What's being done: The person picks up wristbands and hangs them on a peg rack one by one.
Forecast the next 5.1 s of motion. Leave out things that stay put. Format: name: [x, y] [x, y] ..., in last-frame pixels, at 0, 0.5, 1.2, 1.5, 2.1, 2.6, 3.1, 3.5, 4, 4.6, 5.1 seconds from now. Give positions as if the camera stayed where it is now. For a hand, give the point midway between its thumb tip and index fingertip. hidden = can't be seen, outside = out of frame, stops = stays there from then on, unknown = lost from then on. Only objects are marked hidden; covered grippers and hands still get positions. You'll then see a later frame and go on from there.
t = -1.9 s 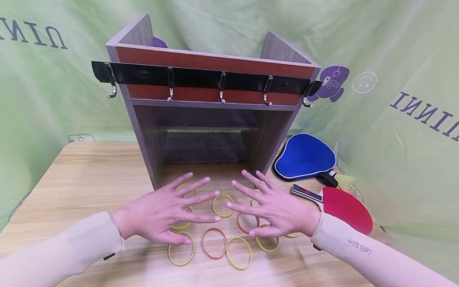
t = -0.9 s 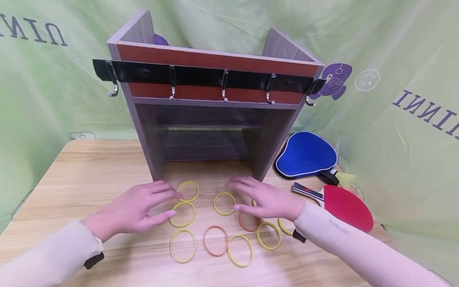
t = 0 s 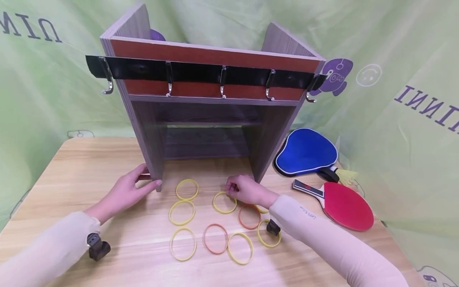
yellow wristband: [224, 203] [227, 202] [199, 192] [169, 176] [117, 118] [117, 109] stops
right hand: [228, 194] [231, 194] [210, 186] [183, 170] [144, 125] [138, 123] [149, 141] [180, 176] [196, 186] [200, 184] [198, 179]

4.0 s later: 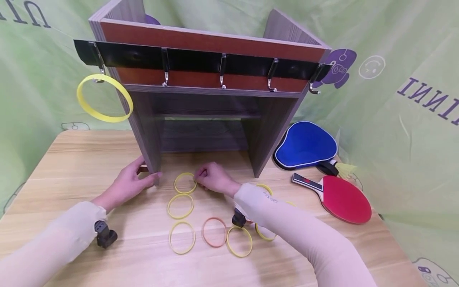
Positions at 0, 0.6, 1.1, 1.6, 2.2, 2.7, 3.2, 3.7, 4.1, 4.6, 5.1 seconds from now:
yellow wristband: [185, 183] [192, 183] [188, 177] [178, 174] [168, 134] [168, 99] stops
right hand: [194, 180] [198, 179] [197, 173] [188, 168] [188, 132] [189, 109] [185, 116] [174, 133] [178, 176] [186, 198] [192, 197]

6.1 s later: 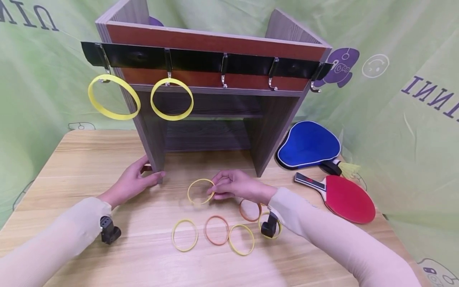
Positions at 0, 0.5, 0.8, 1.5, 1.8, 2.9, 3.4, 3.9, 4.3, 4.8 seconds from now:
yellow wristband: [202, 191] [211, 157] [213, 135] [226, 97] [226, 101] [221, 101] stops
orange wristband: [217, 230] [217, 230] [217, 230] [217, 230] [217, 230] [217, 230] [217, 230] [217, 232] [211, 224] [214, 203]
right hand: [213, 188] [226, 158] [231, 139] [243, 109] [240, 114] [214, 189] [213, 218] [216, 219] [216, 212] [222, 194]

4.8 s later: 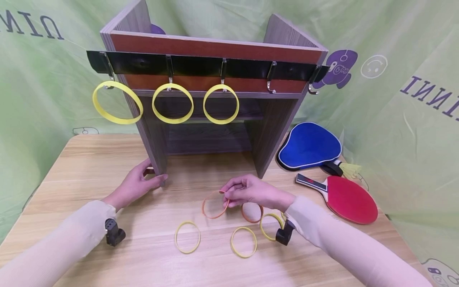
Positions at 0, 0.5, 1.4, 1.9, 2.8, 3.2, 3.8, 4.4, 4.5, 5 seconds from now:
orange wristband: [216, 205] [236, 167] [272, 107] [267, 105] stops
orange wristband: [252, 211] [252, 211] [252, 211] [252, 211] [252, 211] [252, 211] [252, 211] [246, 211] [245, 210] [237, 197]
right hand: [224, 196] [249, 162] [288, 113] [280, 112] [257, 139] [241, 180] [244, 204] [243, 202] [243, 200] [243, 192]

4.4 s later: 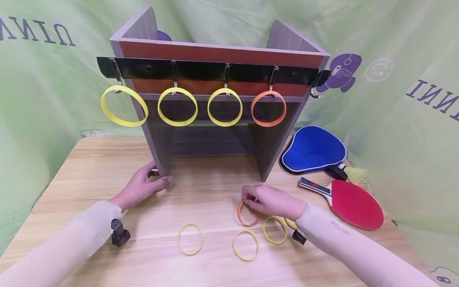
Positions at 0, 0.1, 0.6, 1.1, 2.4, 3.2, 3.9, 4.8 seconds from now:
orange wristband: [248, 213] [247, 212] [240, 199] [246, 188] [309, 115] [305, 110] stops
right hand: [246, 204] [245, 202] [246, 194] [256, 185] [323, 115] [315, 113] [285, 141] [194, 211]

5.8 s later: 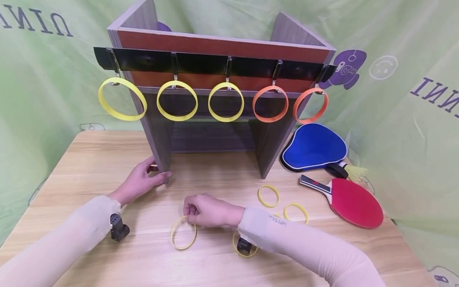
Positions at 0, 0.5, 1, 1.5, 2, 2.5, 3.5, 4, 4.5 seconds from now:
yellow wristband: [184, 233] [179, 223] [167, 203] [146, 161] [121, 108] [127, 101] [122, 101] stops
right hand: [187, 219] [186, 215] [180, 199] [164, 163] [141, 121] [140, 115] [153, 149] [209, 194] [235, 232]

